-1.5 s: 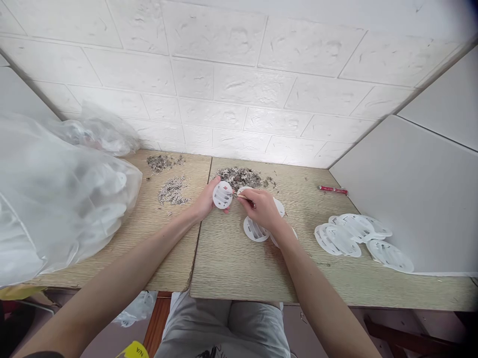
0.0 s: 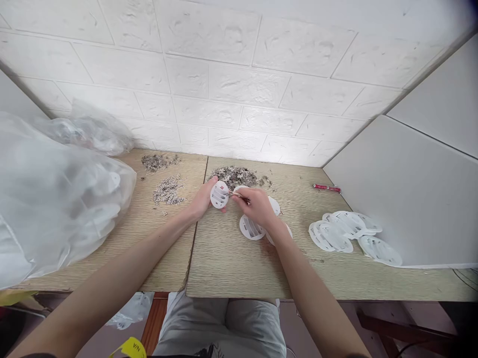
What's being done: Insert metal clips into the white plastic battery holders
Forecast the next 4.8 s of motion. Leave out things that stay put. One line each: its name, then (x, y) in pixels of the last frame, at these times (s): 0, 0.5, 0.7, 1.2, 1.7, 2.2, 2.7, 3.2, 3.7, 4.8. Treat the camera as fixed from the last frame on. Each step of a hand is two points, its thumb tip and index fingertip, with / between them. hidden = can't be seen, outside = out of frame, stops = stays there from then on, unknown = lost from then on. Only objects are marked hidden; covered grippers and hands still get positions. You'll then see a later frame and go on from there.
round white plastic battery holder: (220, 195) (220, 194) (219, 194) (220, 194) (219, 197) (222, 202) (222, 197) (222, 188) (223, 183) (224, 197)
round white plastic battery holder: (242, 192) (242, 192) (242, 192) (242, 192) (242, 192) (242, 192) (242, 192) (242, 192) (231, 199) (239, 189)
thin metal hand tool: (238, 196) (238, 196) (239, 196) (239, 196) (235, 200) (232, 200) (241, 197) (243, 197) (234, 207) (242, 198)
left hand: (219, 176)/(228, 192) (219, 175)/(229, 192) (219, 175)/(229, 191) (218, 175)/(230, 192) (218, 177)/(230, 195) (224, 180)/(228, 201) (223, 178)/(229, 196) (219, 174)/(228, 183) (220, 181)/(221, 177) (226, 189)/(226, 188)
right hand: (235, 196)/(242, 205) (233, 196)/(235, 204) (234, 196)/(235, 203) (234, 196)/(234, 203) (231, 199)/(239, 209) (230, 199)/(237, 208) (236, 195)/(238, 203) (238, 196)/(239, 203) (234, 208)/(227, 211) (240, 198)/(236, 200)

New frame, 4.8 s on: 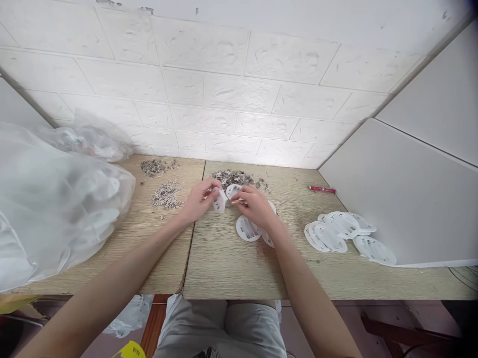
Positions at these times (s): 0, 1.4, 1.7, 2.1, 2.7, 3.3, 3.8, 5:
round white plastic battery holder: (220, 200) (207, 245) (209, 243) (234, 198) (230, 193) (353, 207) (358, 229) (366, 240)
thin metal hand tool: (238, 201) (246, 195) (246, 193) (250, 193) hidden hidden hidden (255, 182)
left hand: (222, 192)/(222, 191) (212, 235)/(218, 240) (211, 233)/(219, 241) (225, 198)/(226, 202) (223, 194)/(226, 192) (233, 208)/(235, 206) (229, 201)/(233, 194) (229, 203)/(227, 204)
right hand: (236, 201)/(231, 203) (240, 189)/(236, 194) (240, 190)/(236, 195) (238, 190)/(234, 189) (234, 196)/(227, 191) (352, 208)/(358, 200) (363, 229)/(372, 228) (252, 182)/(249, 186)

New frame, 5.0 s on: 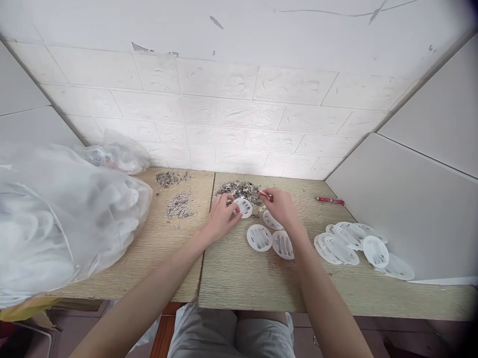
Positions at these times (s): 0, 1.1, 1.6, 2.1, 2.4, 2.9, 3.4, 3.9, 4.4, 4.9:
thin metal hand tool: (264, 194) hidden (256, 200) (262, 199) (259, 201) (257, 201) hidden hidden hidden (257, 209)
left hand: (240, 214)/(238, 214) (239, 214)/(238, 215) (233, 209)/(234, 200) (234, 199)/(230, 192) (236, 200)/(232, 195) (237, 199)/(235, 197) (244, 205)/(244, 201) (242, 200)/(242, 199) (238, 194)/(244, 202) (237, 195)/(242, 205)

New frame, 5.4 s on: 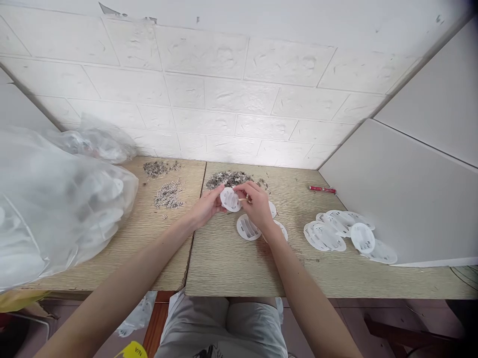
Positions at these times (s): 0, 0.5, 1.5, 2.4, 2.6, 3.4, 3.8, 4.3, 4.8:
left hand: (226, 184)/(231, 194) (228, 189)/(234, 191) (235, 196)/(235, 199) (228, 197)/(229, 199) (227, 197)/(228, 200) (221, 196)/(228, 202) (221, 196)/(230, 202) (222, 197)/(229, 203) (225, 197)/(228, 204)
right hand: (240, 191)/(233, 192) (236, 192)/(235, 193) (232, 196)/(232, 198) (235, 191)/(233, 190) (234, 192)/(232, 194) (232, 195)/(233, 199) (231, 197)/(232, 202) (232, 195)/(235, 198) (234, 192)/(236, 197)

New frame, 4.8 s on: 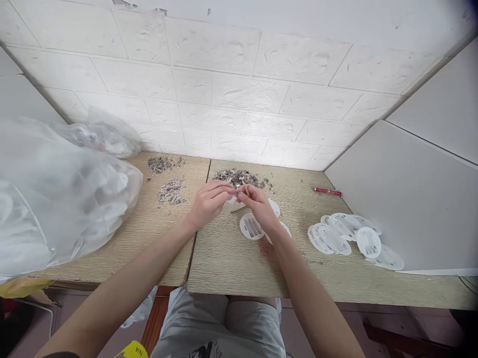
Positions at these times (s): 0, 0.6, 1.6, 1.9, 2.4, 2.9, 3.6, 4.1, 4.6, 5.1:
round white plastic battery holder: (231, 197) (234, 204) (233, 207) (234, 207) (233, 206) (233, 207) (233, 206) (232, 208) (239, 191) (233, 189)
left hand: (230, 195)/(233, 202) (240, 199)/(237, 196) (239, 196)/(238, 199) (238, 194)/(238, 199) (239, 193)/(239, 197) (240, 197)/(240, 199) (239, 197)/(238, 199) (239, 200)/(237, 196) (238, 191)/(242, 183) (233, 186)/(236, 181)
right hand: (239, 191)/(240, 196) (241, 191)/(241, 192) (234, 195)/(236, 197) (236, 195)/(237, 197) (236, 194)/(237, 196) (234, 196)/(239, 193) (235, 194)/(236, 193) (235, 196)/(239, 196) (244, 185)/(246, 188) (241, 192)/(235, 193)

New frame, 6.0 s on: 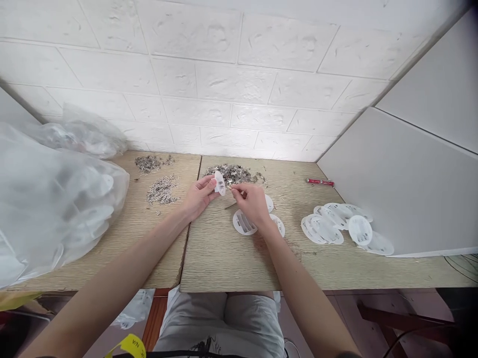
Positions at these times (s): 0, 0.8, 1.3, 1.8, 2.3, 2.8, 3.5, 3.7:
left hand: (217, 180)/(220, 176) (221, 184)/(221, 178) (221, 185)/(219, 180) (225, 189)/(221, 183) (221, 185)/(221, 181) (220, 183)/(226, 179) (224, 188)/(228, 181) (223, 188)/(227, 181)
right hand: (233, 190)/(227, 191) (232, 191)/(226, 195) (233, 191)/(226, 195) (233, 195)/(231, 205) (232, 193)/(229, 202) (231, 192)/(226, 191) stops

